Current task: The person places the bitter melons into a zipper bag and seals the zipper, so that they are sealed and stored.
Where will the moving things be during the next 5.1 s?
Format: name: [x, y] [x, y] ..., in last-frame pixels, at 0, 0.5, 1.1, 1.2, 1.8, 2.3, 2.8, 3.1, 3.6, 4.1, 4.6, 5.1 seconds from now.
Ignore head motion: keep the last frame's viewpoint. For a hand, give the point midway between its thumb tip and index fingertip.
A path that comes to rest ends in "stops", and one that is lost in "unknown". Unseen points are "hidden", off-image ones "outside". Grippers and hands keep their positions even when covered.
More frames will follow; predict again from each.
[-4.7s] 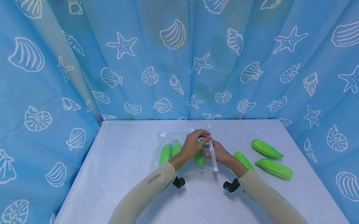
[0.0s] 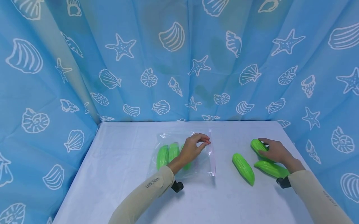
green bitter melon: [261, 149] [260, 151] [260, 151] [259, 151] [259, 151] [258, 151] [258, 151] [256, 150] [249, 147] [239, 146] [232, 145] [224, 147]
right hand: [257, 144] [258, 141] [259, 142] [259, 142] [260, 142] [260, 142] [259, 142] [257, 140] [250, 137] [241, 137] [234, 136] [225, 138]

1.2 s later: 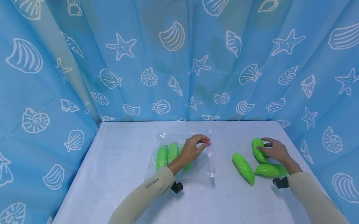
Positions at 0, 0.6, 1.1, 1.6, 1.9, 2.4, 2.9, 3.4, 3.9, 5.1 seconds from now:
green bitter melon: [260, 151] [259, 150] [259, 150] [258, 150] [256, 149] [249, 146] [239, 145] [233, 144] [224, 146] [209, 152]
right hand: [259, 142] [260, 142] [260, 142] [259, 142] [257, 140] [250, 137] [241, 136] [234, 135] [225, 138] [211, 142]

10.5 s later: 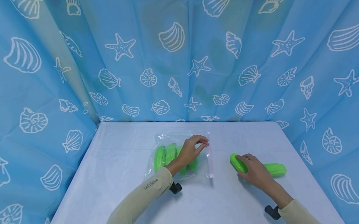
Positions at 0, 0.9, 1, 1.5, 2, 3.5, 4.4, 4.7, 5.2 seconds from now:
green bitter melon: [241, 167] [238, 164] [236, 163] [231, 163] [225, 162] [212, 160] [205, 161] stops
right hand: [237, 162] [234, 158] [233, 158] [230, 156] [224, 153] [214, 150] [209, 150] stops

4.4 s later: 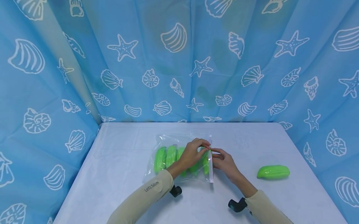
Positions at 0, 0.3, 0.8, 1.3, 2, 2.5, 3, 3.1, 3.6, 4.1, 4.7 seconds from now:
right hand: [211, 151] [210, 152] [210, 153] [209, 154] [208, 154] [208, 154] [209, 154] [210, 153] [233, 149] [262, 153] [277, 159]

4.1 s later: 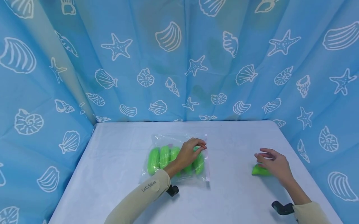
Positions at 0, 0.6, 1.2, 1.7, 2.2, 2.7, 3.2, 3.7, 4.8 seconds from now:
green bitter melon: [266, 169] [266, 169] [268, 169] [266, 168] [260, 161] [250, 162] [248, 161] [241, 156] [218, 152]
right hand: [257, 150] [272, 157] [268, 164] [266, 166] [260, 159] [251, 160] [253, 161] [245, 156] [222, 152]

